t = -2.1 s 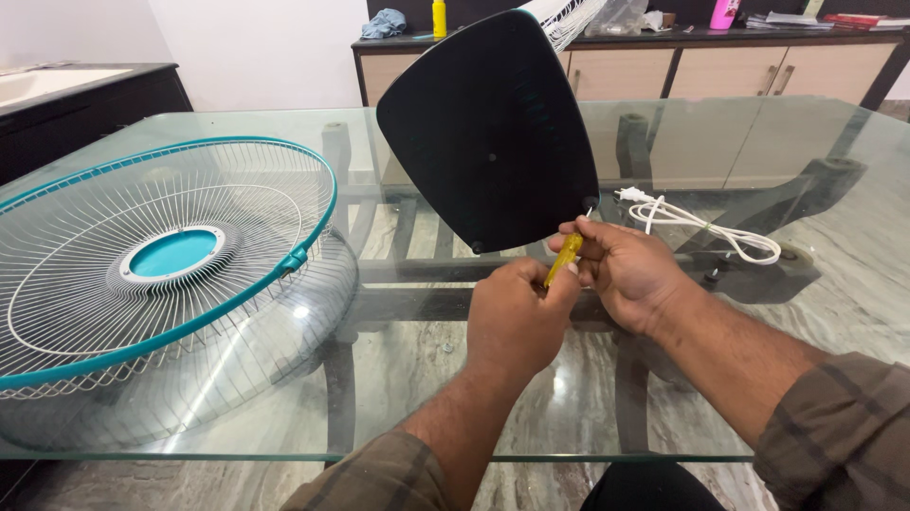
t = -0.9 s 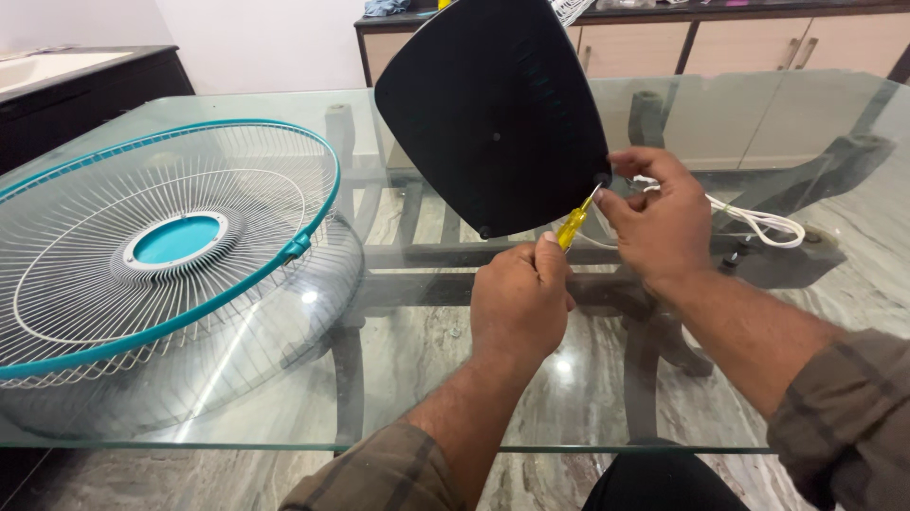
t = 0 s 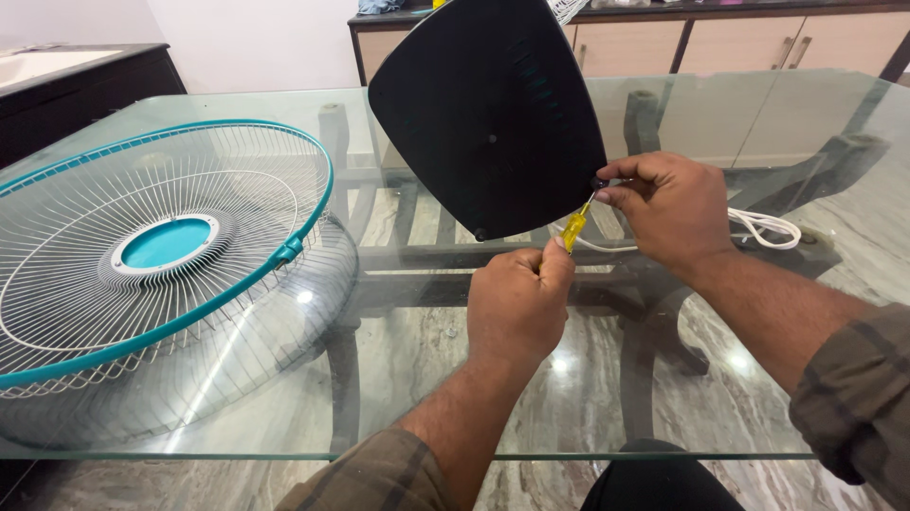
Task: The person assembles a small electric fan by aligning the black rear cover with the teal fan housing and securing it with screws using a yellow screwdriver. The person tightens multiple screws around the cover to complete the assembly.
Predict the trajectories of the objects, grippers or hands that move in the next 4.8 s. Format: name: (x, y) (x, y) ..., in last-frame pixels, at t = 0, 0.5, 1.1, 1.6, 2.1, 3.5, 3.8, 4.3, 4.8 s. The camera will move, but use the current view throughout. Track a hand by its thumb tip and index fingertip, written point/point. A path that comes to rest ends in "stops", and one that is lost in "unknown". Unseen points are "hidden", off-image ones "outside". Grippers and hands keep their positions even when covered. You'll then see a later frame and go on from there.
yellow screwdriver: (574, 227) (577, 231) (586, 228) (584, 234) (583, 238) (580, 213) (588, 209) (601, 202) (597, 238)
left hand: (561, 241)/(564, 298) (575, 246)/(559, 294) (576, 244)/(578, 289) (595, 262)/(560, 291) (589, 272)/(557, 277) (585, 227)/(558, 244) (583, 236)/(567, 232) (591, 241)/(574, 243) (582, 226)/(632, 248)
right hand: (601, 194)/(605, 178) (597, 194)/(579, 224) (601, 190)/(577, 208) (601, 191)/(574, 208) (601, 191)/(586, 204) (606, 220)/(589, 158) (606, 212)/(588, 160) (606, 170)/(600, 153) (607, 196)/(604, 169)

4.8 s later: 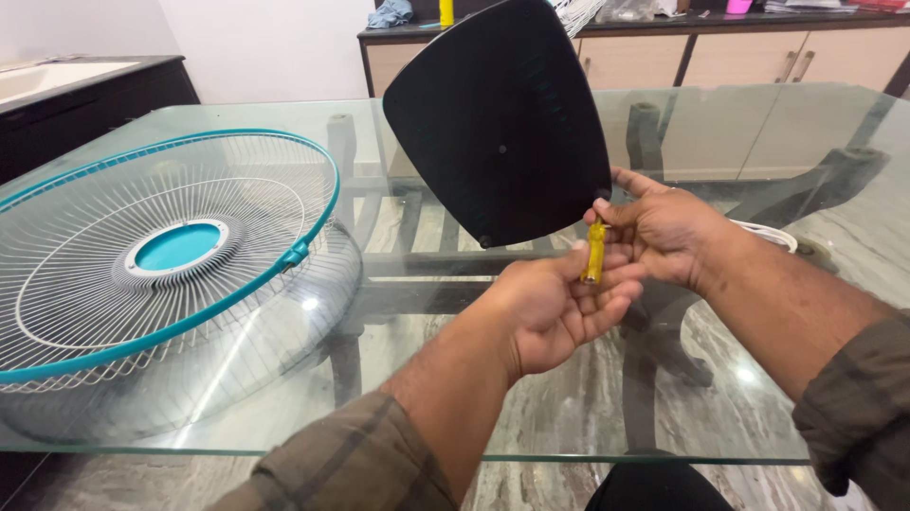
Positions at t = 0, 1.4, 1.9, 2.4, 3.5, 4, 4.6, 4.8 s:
yellow screwdriver: (596, 247) (591, 232) (574, 253) (409, 262) (372, 256) (368, 251) (355, 278) (355, 278)
small black rubber foot: hidden hidden hidden hidden hidden (692, 264) (474, 284) (468, 287)
left hand: (580, 236)/(630, 257) (604, 241)/(596, 261) (574, 269)/(572, 289) (402, 279)/(394, 267) (404, 280)/(398, 275) (411, 278)/(405, 276) (476, 305)/(476, 261) (474, 307)/(470, 279)
right hand: (605, 207)/(603, 180) (590, 203)/(591, 178) (604, 182)/(606, 179) (584, 231)/(590, 227) (709, 250)/(732, 247) (689, 261)/(707, 265) (474, 274)/(476, 292) (473, 274)/(473, 292)

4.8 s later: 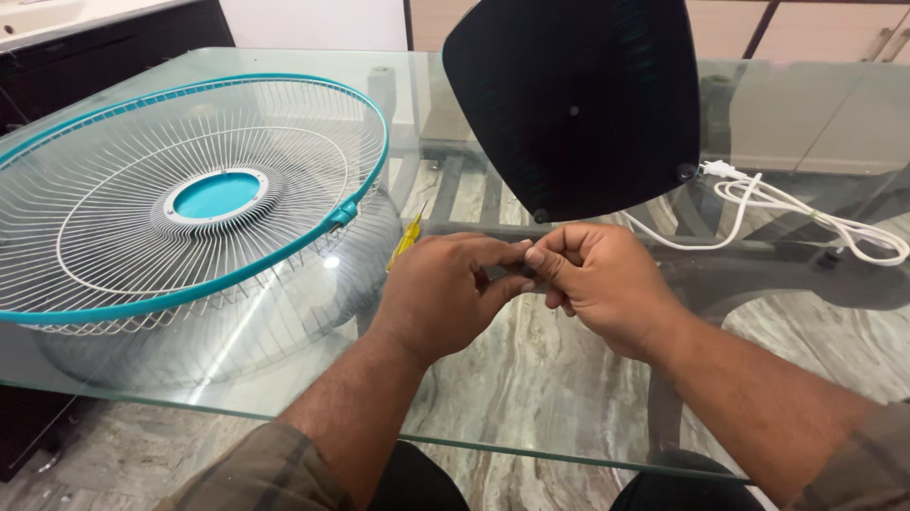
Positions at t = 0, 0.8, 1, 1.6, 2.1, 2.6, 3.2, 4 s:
small black rubber foot: (523, 261) (528, 260) (522, 261) (521, 255) (530, 267) (537, 274) (538, 277) (621, 86)
left hand: (529, 284)/(526, 253) (517, 271)/(516, 263) (515, 266)/(512, 263) (519, 262)/(507, 266) (518, 265)/(510, 269) (525, 278)/(521, 275) (524, 271)/(526, 282) (527, 188)/(531, 147)
right hand: (529, 248)/(526, 267) (530, 244)/(529, 271) (534, 242)/(528, 271) (525, 268)/(517, 258) (537, 271)/(530, 266) (546, 279)/(537, 272) (549, 280)/(540, 276) (628, 91)/(623, 95)

